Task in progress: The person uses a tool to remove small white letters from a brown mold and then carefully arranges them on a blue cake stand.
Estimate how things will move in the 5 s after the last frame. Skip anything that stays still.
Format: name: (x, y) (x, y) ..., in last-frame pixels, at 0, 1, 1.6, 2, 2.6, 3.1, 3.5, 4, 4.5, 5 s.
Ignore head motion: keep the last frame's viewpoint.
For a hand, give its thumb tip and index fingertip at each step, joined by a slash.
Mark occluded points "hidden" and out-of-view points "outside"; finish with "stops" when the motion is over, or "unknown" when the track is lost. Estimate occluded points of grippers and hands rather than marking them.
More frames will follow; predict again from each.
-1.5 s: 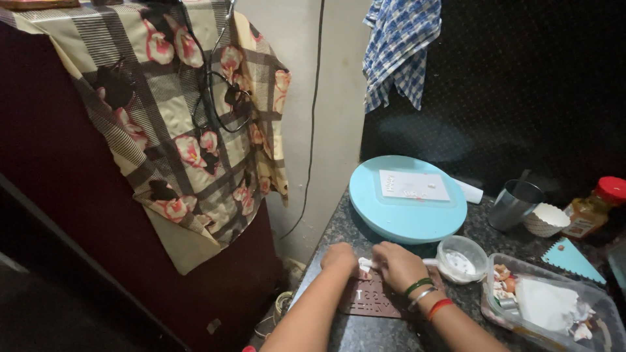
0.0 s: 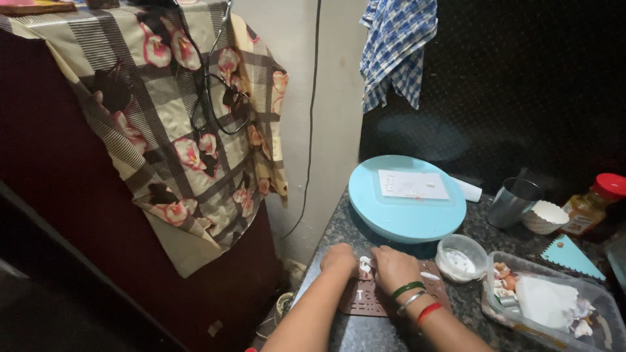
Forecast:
white and yellow modelling tool: (403, 268) (406, 263) (402, 254) (406, 262) (390, 254) (388, 254) (388, 252) (432, 258) (431, 259) (420, 254)
small lump of white fondant: (365, 264) (366, 265) (368, 267) (370, 267) (375, 261) (376, 260) (378, 256) (413, 266) (418, 263) (403, 260)
left hand: (354, 267)/(345, 257) (362, 282)/(347, 268) (364, 282)/(348, 266) (363, 282)/(349, 269) (361, 288)/(347, 281) (359, 286)/(346, 276) (358, 287)/(345, 276) (373, 274)/(357, 259) (364, 259)/(364, 260) (382, 273)/(377, 259)
right hand: (376, 261)/(378, 260) (380, 267)/(381, 265) (382, 269)/(381, 265) (380, 265)/(383, 260) (376, 258)/(380, 255) (381, 258)/(378, 252) (384, 256)/(385, 256) (412, 266)/(415, 269) (422, 262)/(420, 266) (409, 258)/(407, 255)

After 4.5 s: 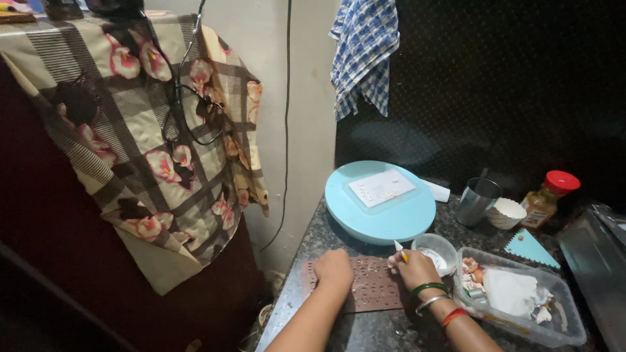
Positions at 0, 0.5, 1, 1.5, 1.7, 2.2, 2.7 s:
white and yellow modelling tool: (404, 257) (393, 253) (386, 258) (384, 254) (390, 252) (409, 270) (405, 270)
small lump of white fondant: (392, 262) (378, 259) (375, 264) (376, 255) (373, 263) stops
left hand: (341, 261)/(341, 262) (359, 274)/(353, 261) (357, 273)/(351, 258) (364, 270)/(369, 257) (364, 274)/(367, 258) (363, 286)/(361, 251) (361, 278)/(364, 255)
right hand: (395, 260)/(394, 264) (383, 257)/(381, 254) (380, 262)/(381, 257) (381, 258)/(382, 252) (382, 259)/(384, 252) (386, 268)/(383, 262) (389, 268)/(385, 267)

